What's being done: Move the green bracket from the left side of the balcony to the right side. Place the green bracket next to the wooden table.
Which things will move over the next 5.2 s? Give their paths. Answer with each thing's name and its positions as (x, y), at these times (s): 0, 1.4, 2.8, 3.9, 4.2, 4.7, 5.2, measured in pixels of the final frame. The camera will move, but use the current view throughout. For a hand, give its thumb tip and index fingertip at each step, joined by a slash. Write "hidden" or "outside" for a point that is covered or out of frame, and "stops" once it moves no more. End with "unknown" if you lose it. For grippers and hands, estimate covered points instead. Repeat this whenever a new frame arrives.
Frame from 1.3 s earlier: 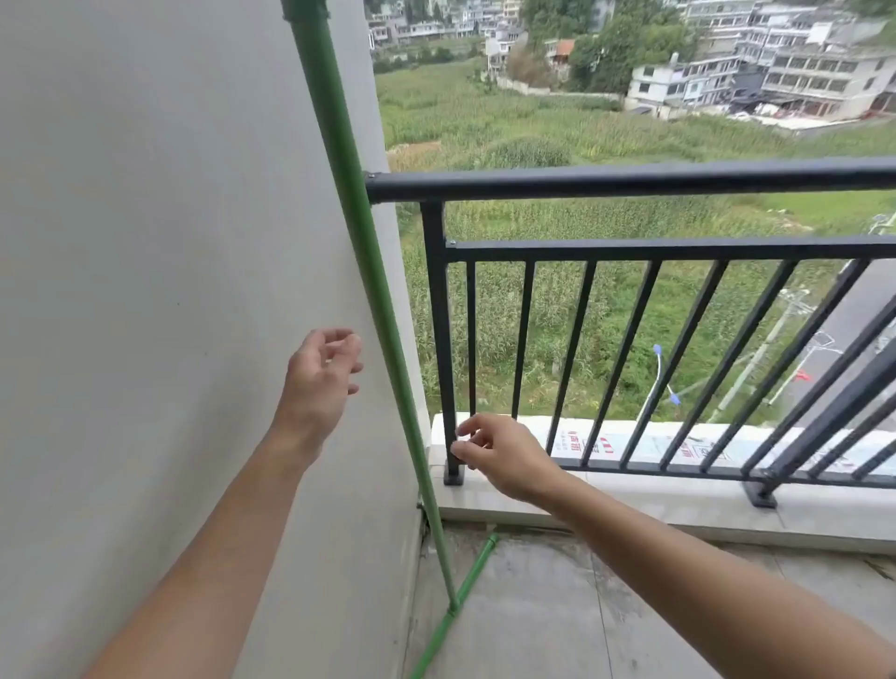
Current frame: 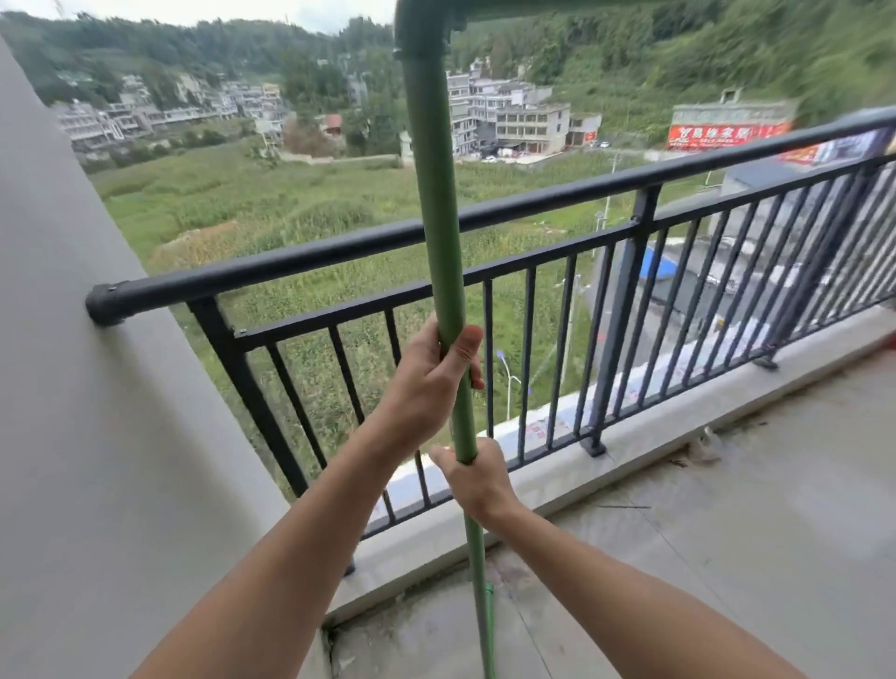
green pipe bracket frame: (451, 322) outside (794, 192) outside stops
left hand: (479, 326)/(478, 341) outside (821, 189)/(811, 196) (883, 439)/(889, 444) outside outside outside
right hand: (434, 452)/(459, 471) (894, 357)/outside (748, 280)/(751, 287) outside outside outside outside

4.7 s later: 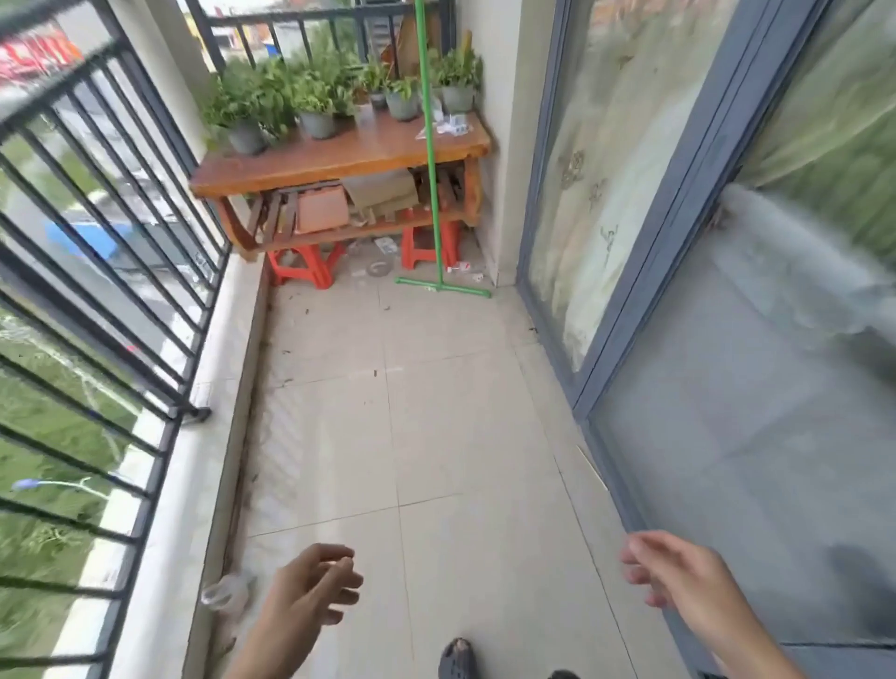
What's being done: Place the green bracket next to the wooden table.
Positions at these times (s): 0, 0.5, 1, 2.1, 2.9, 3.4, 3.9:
green pipe bracket frame: (430, 147) (430, 147) (430, 147) (430, 147) (334, 115) (252, 121) (166, 134)
left hand: (348, 568)/(357, 568) (410, 317)/(412, 329) (399, 223)/(399, 238) (413, 25)/(414, 30) outside outside outside
right hand: (633, 549)/(625, 555) (587, 334)/(584, 339) (529, 213)/(527, 217) (459, 82)/(458, 85) (378, 72)/(380, 78) (292, 74)/(295, 78) (222, 85)/(226, 85)

